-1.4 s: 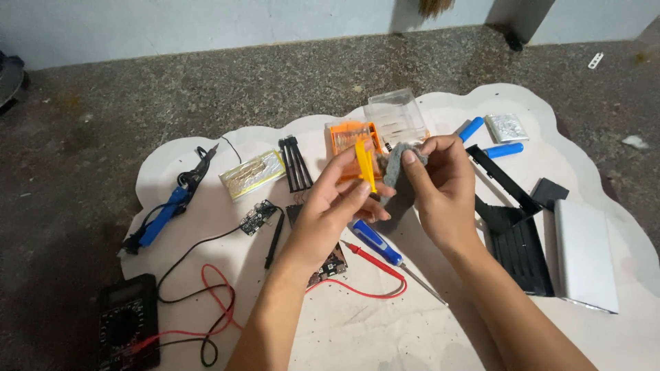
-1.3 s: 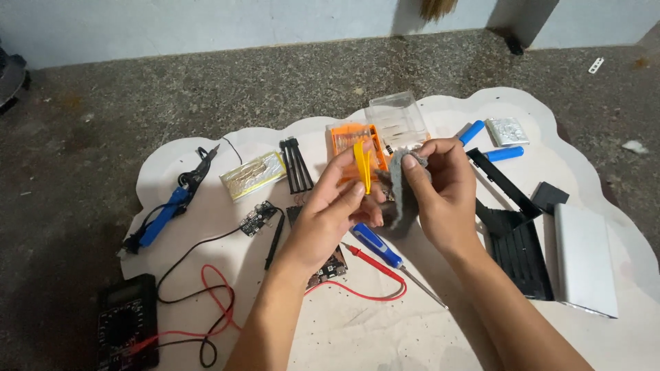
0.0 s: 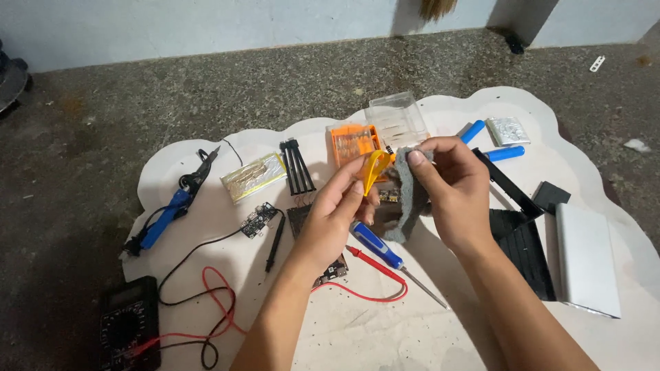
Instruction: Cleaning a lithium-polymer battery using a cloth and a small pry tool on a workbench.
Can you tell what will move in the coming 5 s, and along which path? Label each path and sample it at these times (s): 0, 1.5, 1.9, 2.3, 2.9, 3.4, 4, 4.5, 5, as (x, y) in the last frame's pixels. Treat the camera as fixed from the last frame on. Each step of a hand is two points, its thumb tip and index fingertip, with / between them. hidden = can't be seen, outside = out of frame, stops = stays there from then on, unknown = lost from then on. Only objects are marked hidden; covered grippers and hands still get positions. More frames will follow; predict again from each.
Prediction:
yellow plastic pry tool: (374, 170) (349, 180) (335, 175) (314, 167) (326, 172) (341, 173) (361, 184) (373, 170) (369, 167)
gray cleaning cloth: (408, 192) (420, 202) (404, 199) (386, 214) (388, 192) (403, 165) (382, 191) (393, 184) (386, 178)
left hand: (360, 186)/(374, 156) (371, 206)/(368, 192) (381, 199)/(352, 198) (359, 181)/(334, 189) (357, 183)/(342, 186) (354, 181)/(373, 189) (362, 202)/(359, 151) (367, 186)/(356, 174) (361, 191)/(364, 176)
right hand: (411, 157)/(416, 152) (432, 157)/(452, 185) (435, 149)/(446, 169) (391, 198)/(373, 191) (381, 183)/(376, 174) (399, 174)/(396, 160) (367, 199)/(367, 201) (383, 177)/(378, 184) (378, 189)/(375, 190)

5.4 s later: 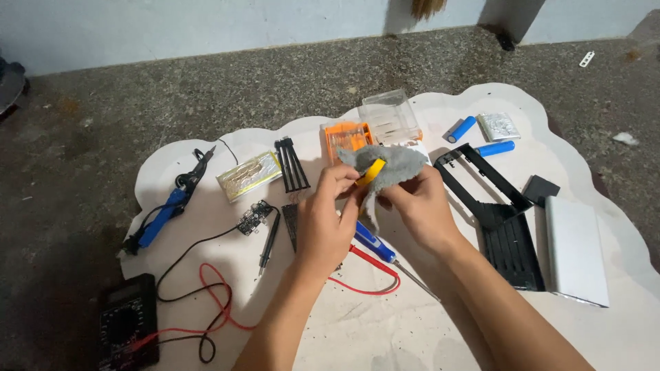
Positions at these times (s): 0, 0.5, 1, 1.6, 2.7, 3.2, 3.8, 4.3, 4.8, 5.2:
yellow plastic pry tool: (371, 172) (388, 170) (387, 174) (375, 184) (371, 178) (371, 175) (367, 175) (367, 167) (370, 176) (369, 181)
gray cleaning cloth: (389, 170) (399, 173) (405, 165) (389, 199) (391, 172) (391, 179) (387, 184) stops
left hand: (359, 190)/(357, 175) (376, 191)/(374, 182) (377, 200)/(380, 182) (365, 195)/(369, 190) (364, 193)/(370, 187) (362, 185)/(369, 186) (367, 193)/(369, 175) (364, 183)/(364, 177) (369, 190)/(371, 193) (364, 196)/(362, 192)
right hand: (375, 185)/(372, 179) (392, 168)/(381, 176) (396, 165)/(395, 170) (374, 178)/(371, 181) (374, 181)/(364, 192) (376, 185)/(378, 193) (370, 189)/(389, 203) (370, 184)/(362, 193) (376, 190)/(388, 198) (368, 195)/(379, 200)

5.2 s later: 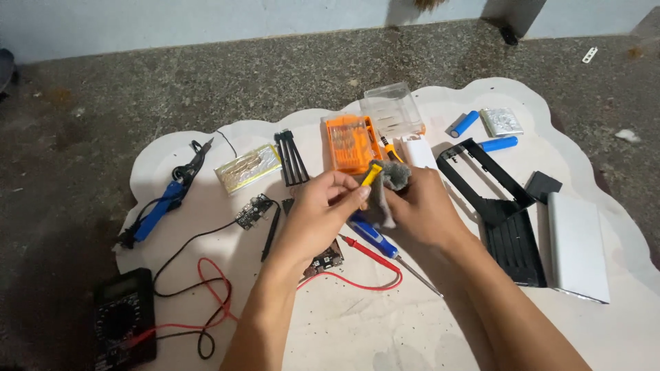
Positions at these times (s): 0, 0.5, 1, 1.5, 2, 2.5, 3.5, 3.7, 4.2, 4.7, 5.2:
yellow plastic pry tool: (371, 175) (376, 168) (381, 171) (358, 172) (340, 161) (343, 167) (373, 163) (379, 161) (383, 155) (378, 158) (375, 157)
gray cleaning cloth: (389, 182) (393, 186) (402, 182) (394, 199) (389, 201) (424, 166) (399, 172) (399, 177) (402, 169) (394, 187) (397, 167)
left hand: (366, 191)/(364, 187) (374, 188)/(362, 175) (380, 192)/(365, 175) (346, 167)/(330, 166) (325, 159)/(319, 162) (319, 161)/(318, 162) (361, 183)/(376, 150) (362, 194)/(382, 153) (373, 195)/(376, 137) (366, 190)/(353, 130) (364, 189)/(353, 131)
right hand: (370, 190)/(381, 195) (376, 182)/(371, 188) (386, 173)/(388, 185) (377, 185)/(375, 201) (366, 186)/(363, 197) (409, 158)/(402, 160) (386, 179)/(390, 184) (387, 171)/(392, 183) (391, 171)/(390, 179) (387, 180)/(377, 168) (401, 158)/(397, 168)

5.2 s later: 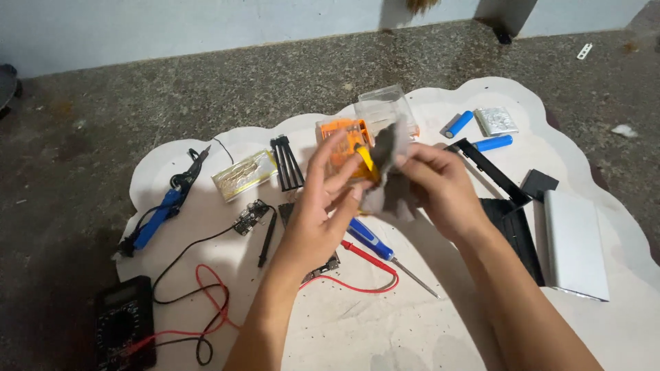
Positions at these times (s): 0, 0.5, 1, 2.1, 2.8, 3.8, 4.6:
yellow plastic pry tool: (366, 161) (364, 183) (370, 190) (369, 183) hidden hidden hidden
gray cleaning cloth: (391, 170) (377, 170) (383, 177) (382, 180) (378, 186) (376, 179) (380, 188)
left hand: (357, 193)/(343, 135) (365, 198)/(355, 142) (366, 201)/(362, 147) (366, 200)/(344, 137) (364, 198)/(333, 129) (359, 193)/(323, 126) (361, 191)/(309, 126)
right hand: (394, 160)/(391, 171) (380, 177)/(375, 183) (382, 169)/(383, 186) (380, 173)/(377, 184) (378, 176)/(369, 181) (376, 167)/(377, 185) (372, 167)/(368, 183)

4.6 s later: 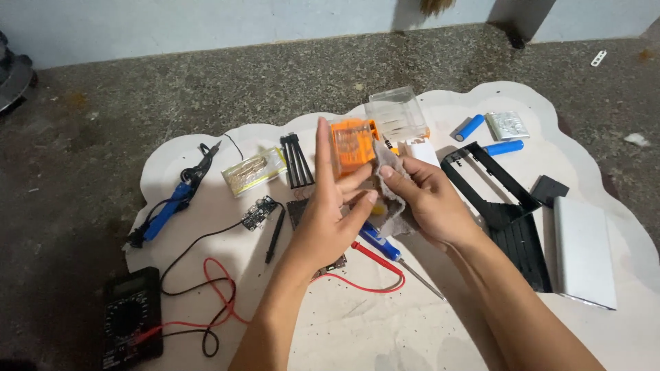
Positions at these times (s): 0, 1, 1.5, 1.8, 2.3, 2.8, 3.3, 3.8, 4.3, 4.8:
yellow plastic pry tool: hidden (372, 177) (369, 177) (355, 171) (369, 185) (349, 164) (383, 184) (378, 184) (346, 170) (373, 170)
gray cleaning cloth: (391, 189) (411, 203) (400, 172) (366, 173) (367, 170) (389, 194) (424, 194) (415, 203) (401, 208) (418, 180)
left hand: (372, 191)/(323, 124) (364, 188)/(310, 120) (359, 187)/(305, 119) (344, 179)/(286, 115) (354, 182)/(308, 118) (337, 176)/(283, 117) (378, 194)/(362, 142) (363, 191)/(371, 180) (340, 167)/(344, 145) (373, 180)/(374, 161)
right hand: (383, 168)/(379, 184) (392, 197)/(376, 196) (409, 173)/(388, 159) (398, 190)/(363, 177) (397, 189)/(364, 158) (412, 188)/(386, 199) (402, 166)/(405, 157) (377, 186)/(376, 169) (372, 183)/(375, 168) (414, 151)/(413, 147)

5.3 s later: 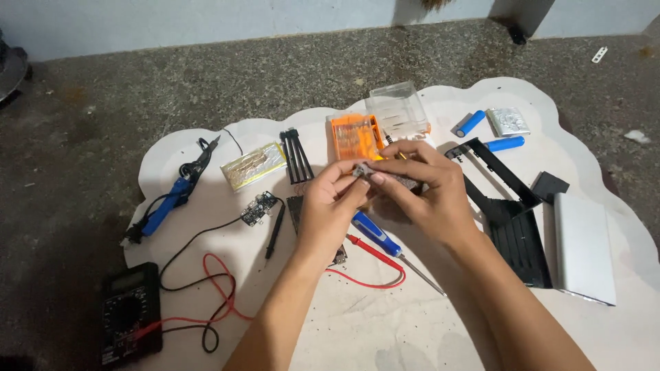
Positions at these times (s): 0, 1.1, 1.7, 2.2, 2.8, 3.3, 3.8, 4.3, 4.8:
gray cleaning cloth: (397, 179) (422, 172) (407, 182) (409, 183) (413, 177) (416, 180) (417, 190) (437, 172) (442, 167)
left hand: (365, 181)/(368, 160) (379, 177)/(370, 153) (378, 179)/(380, 167) (381, 182)/(386, 162) (383, 185)/(384, 158) (382, 190)/(384, 158) (385, 190)/(387, 159) (387, 191)/(387, 160) (379, 194)/(387, 166)
right hand: (375, 178)/(372, 164) (425, 139)/(419, 131) (377, 173)/(379, 162) (385, 167)/(387, 159) (390, 158)/(391, 151) (387, 163)/(392, 153) (387, 172)/(392, 166) (415, 153)/(417, 149) (426, 139)/(428, 134)

